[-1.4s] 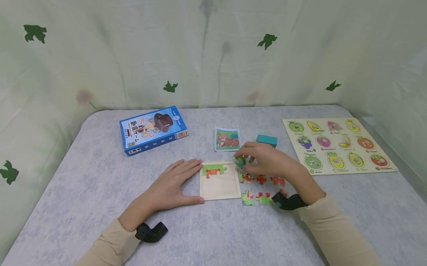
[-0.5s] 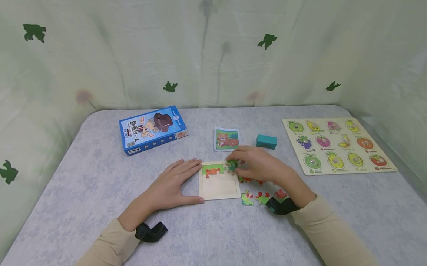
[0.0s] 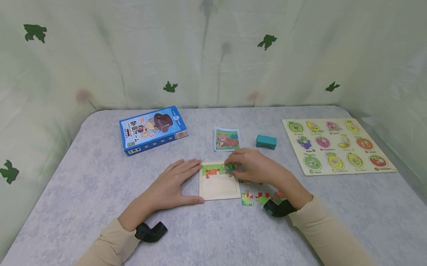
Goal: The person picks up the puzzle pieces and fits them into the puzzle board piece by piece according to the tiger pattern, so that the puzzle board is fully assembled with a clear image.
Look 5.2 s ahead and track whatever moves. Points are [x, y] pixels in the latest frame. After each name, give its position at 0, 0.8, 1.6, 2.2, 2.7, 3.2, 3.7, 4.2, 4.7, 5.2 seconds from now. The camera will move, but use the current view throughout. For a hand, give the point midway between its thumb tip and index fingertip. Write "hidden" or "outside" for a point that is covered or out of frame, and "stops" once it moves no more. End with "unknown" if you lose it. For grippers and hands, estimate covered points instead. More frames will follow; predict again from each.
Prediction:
green and orange edge puzzle piece: [243, 181] [243, 181] [243, 181] [243, 181] [243, 181] [243, 181] [245, 178] [245, 178] [243, 174] [239, 173]
right hand: [222, 170] [221, 172] [221, 171] [226, 168] [233, 173] [237, 178] [236, 179] [237, 179] [236, 176] [232, 174]

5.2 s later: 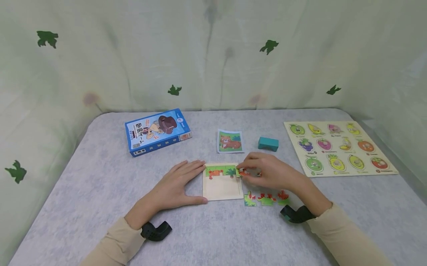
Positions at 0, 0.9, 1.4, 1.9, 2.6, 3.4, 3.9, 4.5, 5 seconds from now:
green and orange edge puzzle piece: [242, 173] [224, 173] [218, 176] [213, 179] stops
right hand: [234, 175] [217, 175] [210, 178] [205, 181] [204, 182] [204, 182] [205, 181] [216, 179] [224, 179]

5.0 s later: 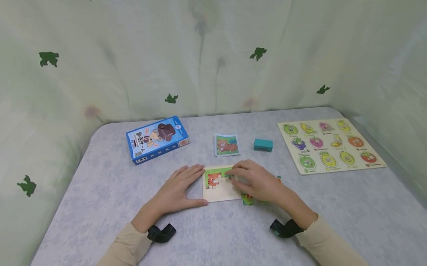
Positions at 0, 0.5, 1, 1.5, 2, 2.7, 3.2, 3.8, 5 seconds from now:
right hand: [223, 180] [229, 179] [235, 174] [241, 174] [246, 172] [250, 176] stops

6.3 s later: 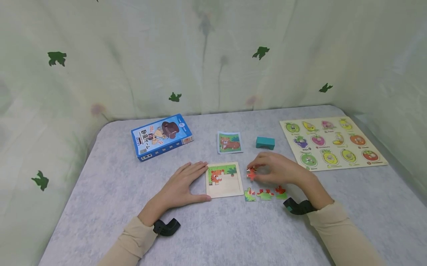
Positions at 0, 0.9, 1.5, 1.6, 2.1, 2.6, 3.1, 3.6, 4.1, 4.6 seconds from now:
orange tiger center puzzle piece: [252, 174] [240, 174] [231, 177] [230, 177] [225, 179] stops
right hand: [245, 174] [234, 175] [225, 178] [223, 178] [219, 179] stops

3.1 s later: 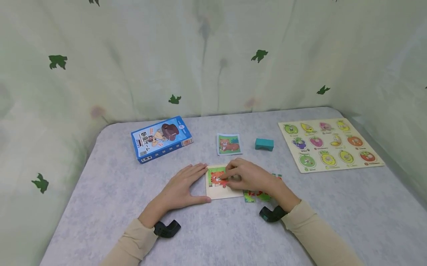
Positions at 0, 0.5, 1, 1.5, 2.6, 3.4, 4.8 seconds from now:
right hand: [218, 182] [217, 183] [217, 182] [217, 182] [229, 177] [245, 176] [269, 177]

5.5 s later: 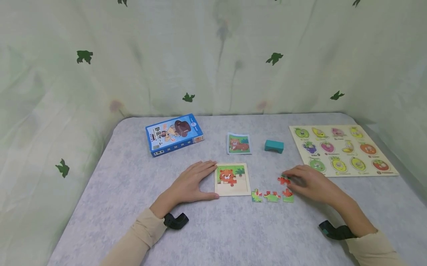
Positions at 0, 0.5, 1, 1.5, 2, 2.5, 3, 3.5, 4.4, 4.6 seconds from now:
orange tiger back puzzle piece: [284, 180] [285, 180] [285, 180] [283, 178] [278, 176] [273, 174] [268, 173] [261, 173] [252, 172] [249, 171]
right hand: [279, 181] [280, 181] [280, 181] [278, 179] [273, 177] [268, 177] [263, 175] [257, 174] [247, 173] [244, 173]

